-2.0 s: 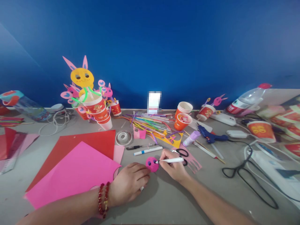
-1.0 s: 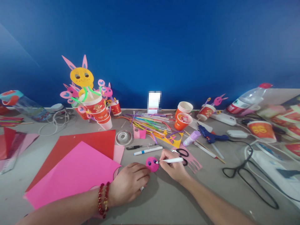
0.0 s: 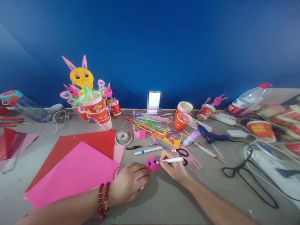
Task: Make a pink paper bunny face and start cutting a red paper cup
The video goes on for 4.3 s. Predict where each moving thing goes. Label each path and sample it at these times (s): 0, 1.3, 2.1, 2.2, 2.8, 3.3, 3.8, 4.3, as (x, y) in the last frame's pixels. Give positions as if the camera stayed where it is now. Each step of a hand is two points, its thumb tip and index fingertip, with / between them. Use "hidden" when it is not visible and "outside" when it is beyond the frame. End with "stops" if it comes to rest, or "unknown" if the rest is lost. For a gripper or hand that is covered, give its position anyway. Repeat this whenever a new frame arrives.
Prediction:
white marker with black tip: (171, 160) (172, 160) (174, 156) (174, 156) (173, 199) (167, 205) (159, 189) (152, 189)
white marker cap: (142, 188) (142, 188) (142, 186) (142, 185) (142, 179) (143, 183) (144, 188) (145, 189)
left hand: (145, 184)/(151, 180) (146, 184)/(151, 181) (145, 183)/(151, 181) (146, 182)/(150, 181) (145, 176)/(146, 177) (149, 189)/(148, 188) (148, 198)/(149, 185) (147, 193)/(143, 192)
right hand: (162, 160)/(165, 164) (162, 160)/(164, 164) (163, 153)/(164, 154) (163, 152)/(163, 153) (158, 190)/(159, 195) (150, 198)/(151, 200) (156, 187)/(155, 189) (154, 186)/(161, 197)

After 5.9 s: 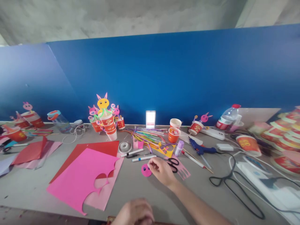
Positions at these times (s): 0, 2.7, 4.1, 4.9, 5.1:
right hand: (150, 164)/(150, 168) (141, 166)/(139, 153) (143, 166)/(141, 151) (143, 166)/(142, 156) (145, 165)/(142, 157)

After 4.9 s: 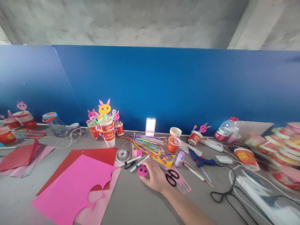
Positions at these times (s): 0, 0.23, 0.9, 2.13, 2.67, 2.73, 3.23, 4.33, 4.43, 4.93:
round pink paper bunny face: (142, 171) (142, 171) (142, 171) (146, 173) (145, 174) (144, 173) (142, 168) (149, 158) (148, 159) (141, 170)
right hand: (143, 177)/(142, 166) (144, 177)/(142, 167) (146, 178)/(142, 166) (148, 178)/(143, 164) (148, 180)/(140, 163) (148, 179)/(141, 162) (146, 170)/(145, 169) (151, 160)/(153, 161) (150, 162)/(152, 162) (145, 177)/(145, 177)

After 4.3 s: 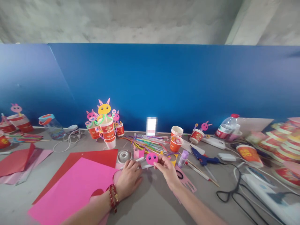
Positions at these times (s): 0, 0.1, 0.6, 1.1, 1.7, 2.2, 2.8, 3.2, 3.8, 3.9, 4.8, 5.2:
round pink paper bunny face: (152, 159) (151, 159) (144, 172) (133, 183) stops
black-handled scissors: (179, 174) (179, 174) (179, 174) (176, 177) (194, 187) (183, 191) (182, 193) stops
light pink paper scrap: (187, 182) (187, 182) (187, 182) (187, 182) (181, 180) (161, 199) (160, 199) (159, 190) stops
black gel pen: hidden hidden (136, 164) (136, 164) (136, 164) (136, 164) (136, 164) (136, 164) (139, 161) (139, 160) (144, 160) (144, 162)
left hand: (141, 175)/(143, 172) (140, 174)/(143, 170) (140, 171)/(138, 177) (126, 179)/(124, 185) (179, 218)/(178, 185) outside/(159, 203) outside/(161, 210) outside/(161, 210) outside/(162, 204) outside/(163, 203) (137, 163)/(137, 163) (141, 162)/(141, 155)
right hand: (154, 161)/(156, 162) (153, 163)/(155, 163) (148, 179)/(149, 179) (180, 180)/(176, 177) (198, 190)/(195, 186) (193, 197)/(187, 193) (168, 201)/(162, 183) (146, 163)/(142, 163) (146, 165)/(144, 161) (145, 163)/(145, 160) (146, 161)/(145, 157) (146, 162)/(144, 157)

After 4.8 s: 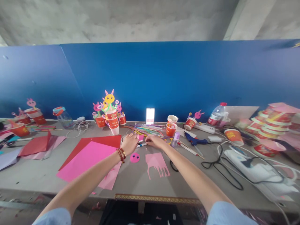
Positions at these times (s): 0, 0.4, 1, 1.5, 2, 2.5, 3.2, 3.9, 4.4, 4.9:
black gel pen: (143, 142) (143, 143) (152, 140) (165, 156) (172, 164) (177, 164) (174, 158) (175, 159) (172, 157) (172, 158)
black pen cap: hidden hidden hidden (152, 159) (149, 175) (151, 176) (155, 175) hidden hidden hidden
left hand: (138, 143)/(138, 143) (141, 143)/(140, 138) (148, 141)/(150, 140) (149, 155)/(147, 165) (150, 174)/(149, 174) (154, 176)/(155, 173) (159, 178)/(161, 166) (157, 177)/(161, 168) (148, 154)/(151, 155) (144, 152)/(148, 151)
right hand: (145, 143)/(144, 140) (145, 143)/(144, 139) (153, 134)/(154, 140) (160, 148)/(155, 152) (169, 164)/(161, 158) (173, 162)/(167, 158) (165, 157)/(165, 158) (167, 158)/(168, 161) (165, 153)/(161, 151) (165, 153)/(161, 152)

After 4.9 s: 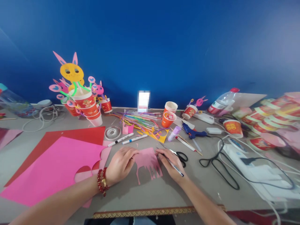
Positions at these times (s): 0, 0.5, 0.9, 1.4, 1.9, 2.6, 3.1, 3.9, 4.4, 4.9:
light pink paper scrap: (147, 161) (149, 159) (151, 159) (154, 161) (153, 163) (152, 159) (149, 157) (146, 156) stops
black gel pen: (171, 163) (170, 163) (168, 162) (168, 163) (162, 166) (164, 164) (161, 165) (171, 158) stops
black pen cap: hidden hidden hidden (142, 173) (142, 181) (142, 176) (143, 183) (142, 179) stops
left hand: (133, 155)/(140, 153) (138, 165)/(144, 163) (139, 166)/(146, 162) (141, 172)/(151, 167) (143, 174)/(152, 167) (144, 175)/(152, 165) (145, 180)/(155, 172) (146, 176)/(155, 168) stops
right hand: (160, 155)/(156, 152) (161, 155)/(156, 153) (161, 156)/(155, 151) (163, 157)/(155, 149) (161, 160)/(153, 155) (162, 158)/(155, 155) (160, 160)/(153, 154) (161, 159)/(161, 162) stops

